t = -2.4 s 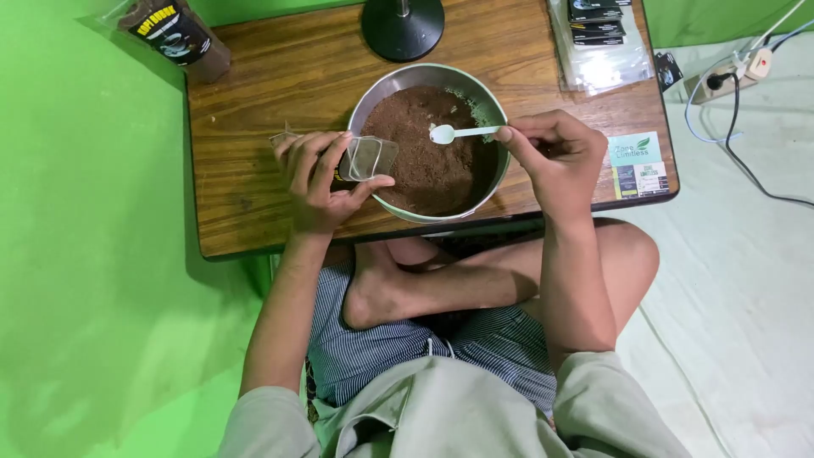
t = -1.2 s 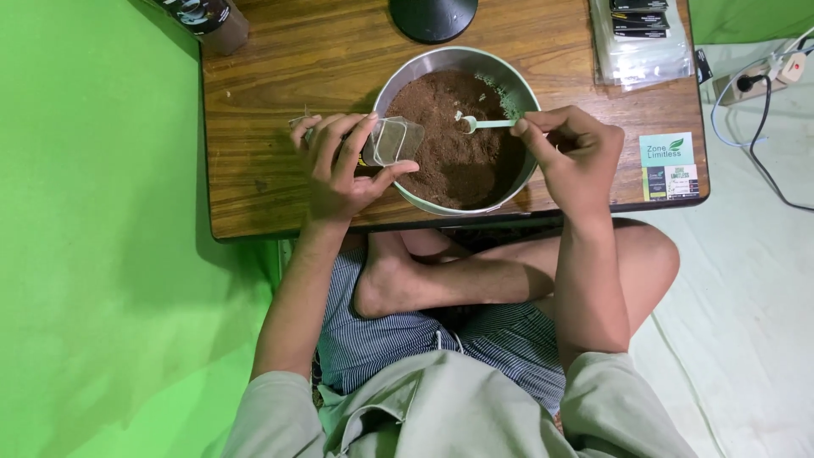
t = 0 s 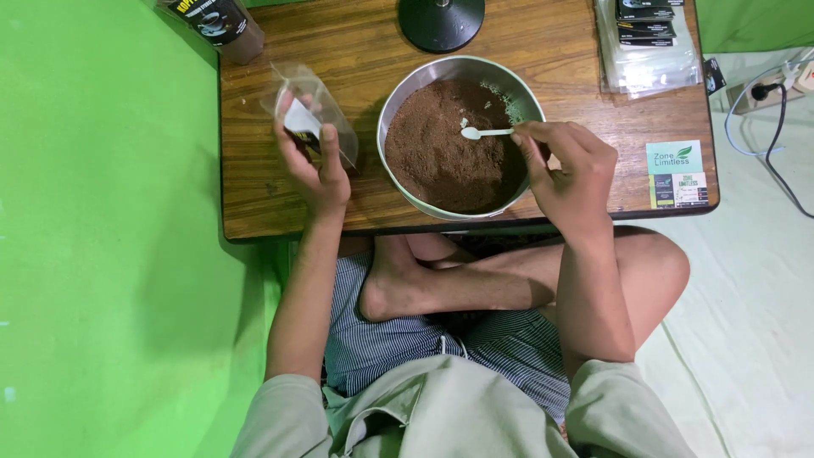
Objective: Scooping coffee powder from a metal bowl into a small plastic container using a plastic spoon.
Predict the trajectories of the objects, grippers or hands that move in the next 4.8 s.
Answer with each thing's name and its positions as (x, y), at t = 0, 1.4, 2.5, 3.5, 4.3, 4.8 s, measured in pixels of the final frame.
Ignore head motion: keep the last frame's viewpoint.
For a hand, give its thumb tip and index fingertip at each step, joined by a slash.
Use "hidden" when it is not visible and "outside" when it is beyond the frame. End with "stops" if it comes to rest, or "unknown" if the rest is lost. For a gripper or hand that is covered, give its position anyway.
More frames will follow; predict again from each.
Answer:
clear plastic pouch with black label: (310, 120) (384, 141) (385, 144) (394, 147) (384, 145) (382, 141)
small white plastic spoon: (491, 132) (499, 126) (476, 146) (419, 151) (501, 125) (469, 139)
left hand: (331, 128)/(291, 95) (423, 178)/(382, 111) (420, 185)/(385, 112) (429, 180)/(396, 125) (416, 176)/(384, 122) (419, 174)/(385, 119)
right hand: (519, 127)/(514, 127) (534, 132)/(549, 120) (497, 147)/(494, 143) (456, 163)/(441, 165) (529, 116)/(520, 110) (485, 141)/(481, 139)

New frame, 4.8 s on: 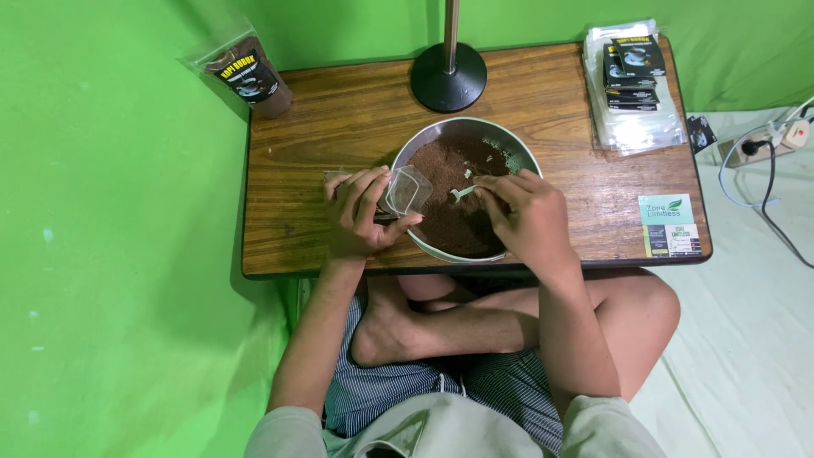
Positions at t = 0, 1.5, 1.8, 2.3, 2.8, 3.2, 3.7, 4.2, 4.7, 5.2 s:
small white plastic spoon: (468, 191) (467, 200) (466, 191) (460, 183) (454, 181) (457, 181) (475, 166) (413, 191) (485, 177) (479, 181)
right hand: (483, 192)/(479, 190) (488, 193)/(482, 191) (487, 195)/(482, 189) (478, 187)/(473, 186) (473, 187)/(470, 188) (475, 186)/(468, 183) (500, 164)/(500, 156) (450, 191)/(436, 202) (516, 177)/(501, 175) (503, 177)/(497, 178)

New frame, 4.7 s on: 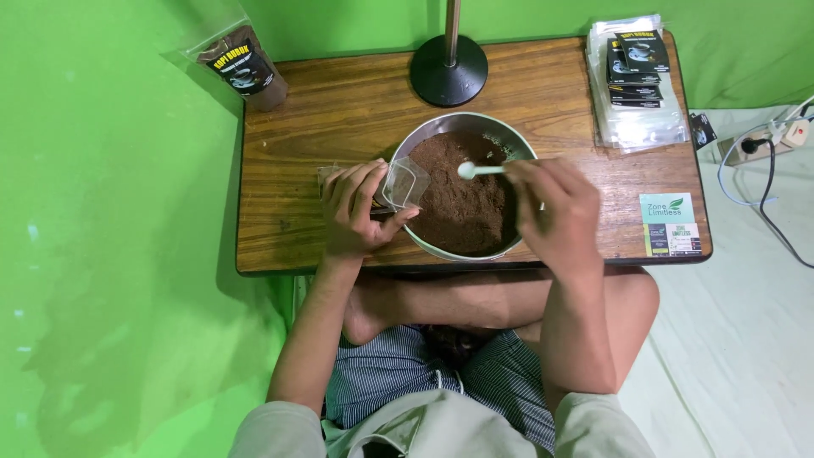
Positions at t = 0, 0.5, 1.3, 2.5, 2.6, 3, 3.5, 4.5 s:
clear plastic pouch with black label: (388, 187) (384, 186) (385, 187) (336, 208) (343, 203) (356, 191) (378, 177) (382, 188)
small white plastic spoon: (486, 170) (479, 174) (414, 193) (483, 172) (482, 175) (493, 177) (495, 184) (470, 197)
left hand: (419, 214)/(387, 165) (418, 213)/(386, 165) (417, 216)/(386, 167) (348, 247)/(326, 175) (344, 231)/(342, 176) (388, 214)/(337, 164) (397, 173)/(378, 150) (419, 200)/(383, 156)
right hand: (517, 171)/(502, 169) (504, 171)/(498, 172) (455, 206)/(435, 208) (516, 176)/(508, 181) (511, 179)/(504, 182) (521, 177)/(519, 177) (515, 183)/(519, 170) (491, 199)/(487, 187)

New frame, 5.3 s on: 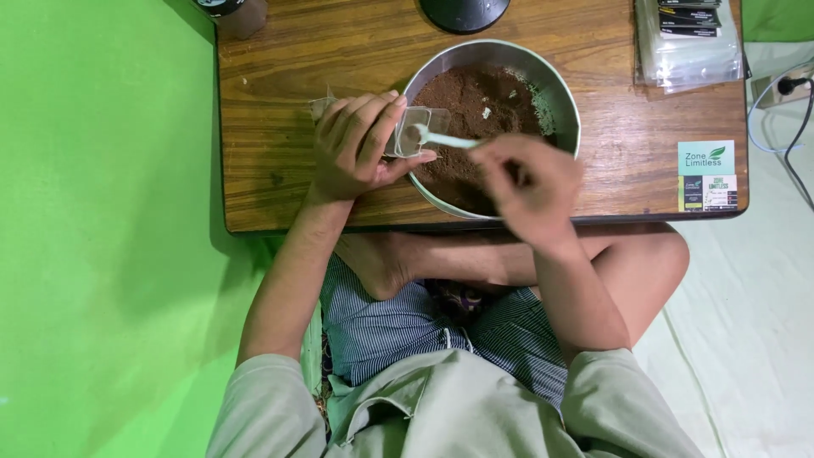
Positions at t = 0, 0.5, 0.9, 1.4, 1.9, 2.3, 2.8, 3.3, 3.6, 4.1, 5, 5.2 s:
clear plastic pouch with black label: (398, 130) (394, 125) (394, 125) (393, 126) (391, 125) (394, 125) (392, 125) (396, 125) (391, 123) (320, 91) (323, 56) (341, 44)
small white plastic spoon: (445, 139) (515, 124) (475, 148) (510, 114) (423, 141) (493, 132) (505, 127) (474, 124) (437, 144) (512, 118) stops
left hand: (431, 150)/(405, 97) (427, 146)/(401, 93) (426, 146)/(400, 93) (423, 146)/(397, 91) (423, 145)/(395, 92) (425, 149)/(399, 93) (423, 148)/(399, 92) (427, 150)/(401, 91) (422, 147)/(395, 89) (340, 96)/(296, 45) (361, 75)/(309, 45) (378, 78)/(334, 54)
right hand: (477, 150)/(477, 149) (558, 125)/(556, 131) (503, 142)/(495, 145) (554, 110)/(570, 102) (463, 163)/(450, 161) (528, 126)/(512, 125) (538, 115)/(545, 106) (520, 121)/(525, 119) (486, 165)/(465, 168) (554, 124)/(540, 132) (552, 117)/(545, 127) (555, 113)/(548, 121)

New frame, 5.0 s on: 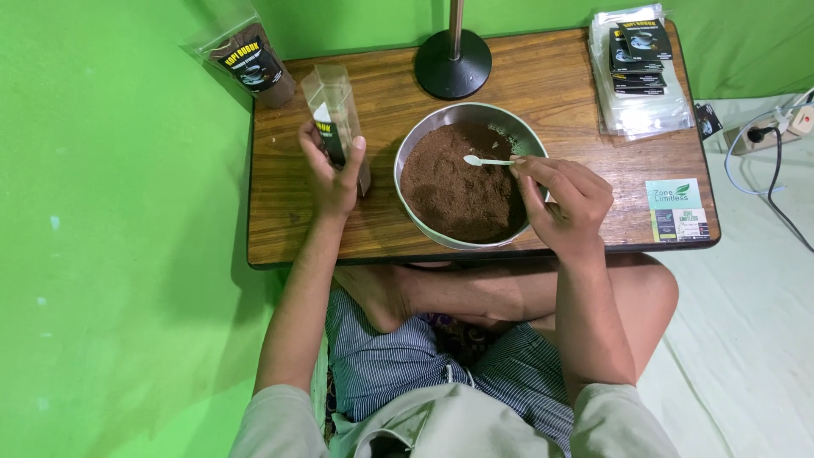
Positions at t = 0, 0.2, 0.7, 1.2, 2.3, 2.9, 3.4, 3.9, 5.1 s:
clear plastic pouch with black label: (337, 125) (351, 115) (363, 109) (371, 117) (379, 144) (330, 132) (335, 158) (351, 171) (358, 176)
small white plastic spoon: (491, 162) (493, 160) (488, 168) (487, 169) (490, 169) (487, 171) (478, 175) stops
left hand: (367, 138)/(326, 117) (381, 139)/(346, 123) (369, 144)/(354, 121) (363, 157)/(352, 125) (343, 161)/(345, 143) (271, 178)/(308, 155) (266, 203)/(285, 138) (290, 183)/(324, 137) (308, 185)/(335, 163)
right hand: (523, 160)/(517, 168) (526, 157)/(519, 164) (513, 162)/(509, 165) (512, 166)/(509, 166) (511, 168)/(506, 170) (510, 169)/(505, 168) (500, 173)/(495, 175) (499, 175)/(494, 175) (493, 176)/(488, 176)

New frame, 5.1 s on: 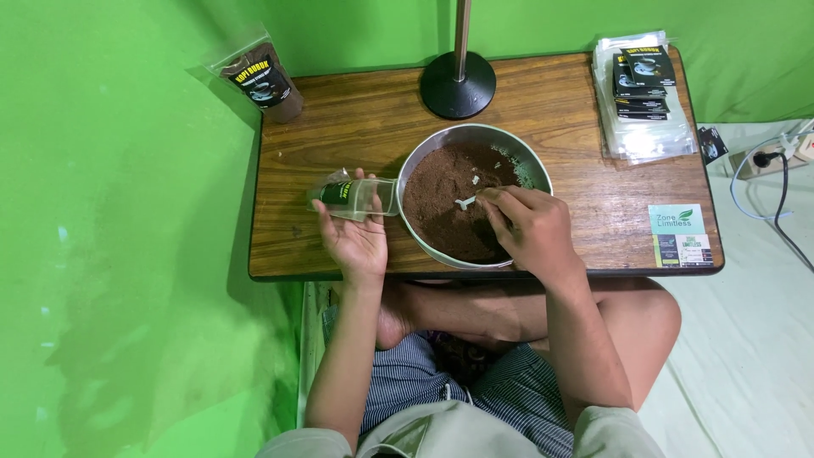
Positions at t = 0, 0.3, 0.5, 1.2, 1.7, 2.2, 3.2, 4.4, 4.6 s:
clear plastic pouch with black label: (356, 196) (361, 201) (369, 205) (366, 207) (368, 207) (370, 207) (370, 206) (374, 217) (377, 219)
small white plastic spoon: (469, 201) (467, 200) (468, 201) (460, 202) (480, 188) (426, 212) (485, 190) (420, 224) (421, 227)
left hand: (308, 204)/(334, 182) (332, 213)/(341, 192) (343, 213)/(348, 196) (352, 215)/(338, 199) (368, 217)/(337, 202) (367, 219)/(334, 201) (367, 215)/(345, 198) (364, 235)/(341, 200) (366, 237)/(341, 200)
right hand: (488, 199)/(483, 200) (486, 200)/(480, 201) (487, 199)/(482, 200) (486, 202)/(478, 199) (511, 184)/(521, 175) (462, 221)/(453, 222) (515, 187)/(524, 177) (452, 221)/(454, 212) (454, 220)/(452, 215)

